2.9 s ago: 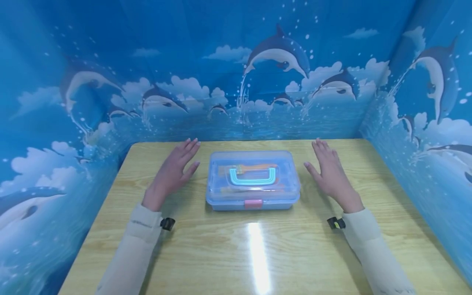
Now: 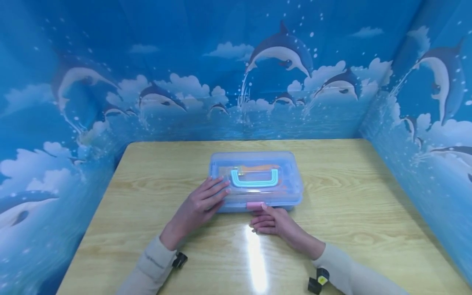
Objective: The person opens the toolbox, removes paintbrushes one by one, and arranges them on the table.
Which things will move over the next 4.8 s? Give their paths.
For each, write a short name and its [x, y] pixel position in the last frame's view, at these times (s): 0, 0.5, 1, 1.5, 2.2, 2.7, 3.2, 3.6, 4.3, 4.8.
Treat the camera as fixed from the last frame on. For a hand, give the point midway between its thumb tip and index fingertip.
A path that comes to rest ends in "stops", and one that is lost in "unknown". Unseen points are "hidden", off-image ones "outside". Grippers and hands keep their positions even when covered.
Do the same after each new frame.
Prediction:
right hand: [256, 209] [258, 206] [256, 206] [258, 209] [256, 215] [260, 220] [260, 222] [263, 220] [286, 202] [287, 194]

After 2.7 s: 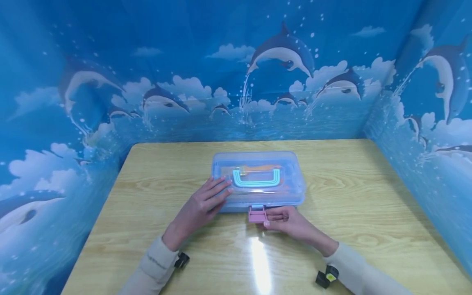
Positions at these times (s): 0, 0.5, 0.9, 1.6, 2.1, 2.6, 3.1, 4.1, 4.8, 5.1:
left hand: [227, 198] [228, 199] [228, 198] [228, 199] [228, 198] [228, 198] [228, 199] [223, 189] [225, 186] [220, 193]
right hand: [262, 220] [262, 222] [264, 221] [288, 202] [289, 195] [290, 195] [292, 195] [293, 190] [297, 181] [298, 178]

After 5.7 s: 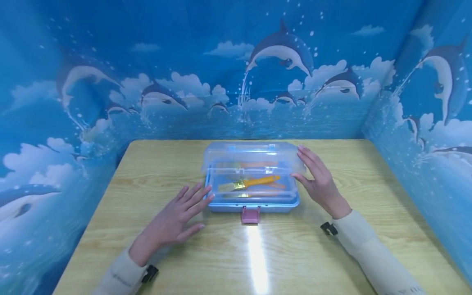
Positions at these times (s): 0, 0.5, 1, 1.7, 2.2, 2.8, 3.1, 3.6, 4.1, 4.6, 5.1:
blue plastic toolbox with clear lid: [252, 178] [252, 177] [251, 174] [252, 173] [252, 171] [252, 169] stops
left hand: [208, 210] [205, 224] [203, 222] [204, 222] [206, 222] [207, 218] stops
right hand: [295, 164] [295, 155] [295, 145] [295, 140] [295, 137] [297, 132] [298, 129] [298, 124] [295, 124] [294, 121] [291, 121]

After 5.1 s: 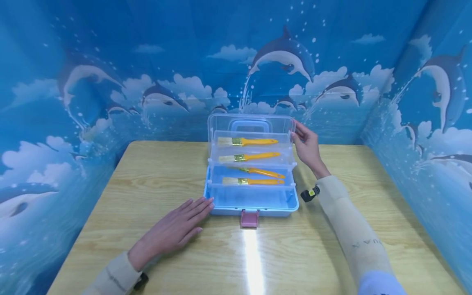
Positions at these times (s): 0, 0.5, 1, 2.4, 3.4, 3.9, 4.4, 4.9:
right hand: [292, 125] [289, 129] [287, 132] [283, 142] [294, 156] [291, 168] [275, 171] [261, 163]

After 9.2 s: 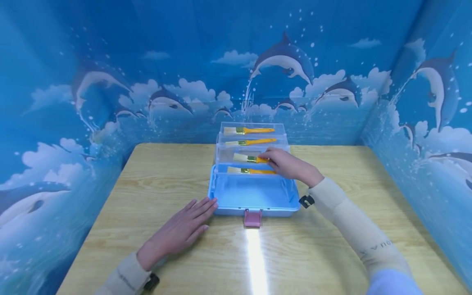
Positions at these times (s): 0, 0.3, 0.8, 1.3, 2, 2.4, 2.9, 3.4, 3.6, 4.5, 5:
orange-handled paintbrush: [260, 160] [260, 159] [263, 159] [266, 159] [270, 159] [274, 159] [282, 160] [287, 161] [289, 162] [298, 164] [302, 163]
right hand: [261, 161] [261, 160] [264, 160] [268, 162] [272, 161] [276, 161] [285, 162] [291, 163] [293, 165] [301, 167] [306, 167]

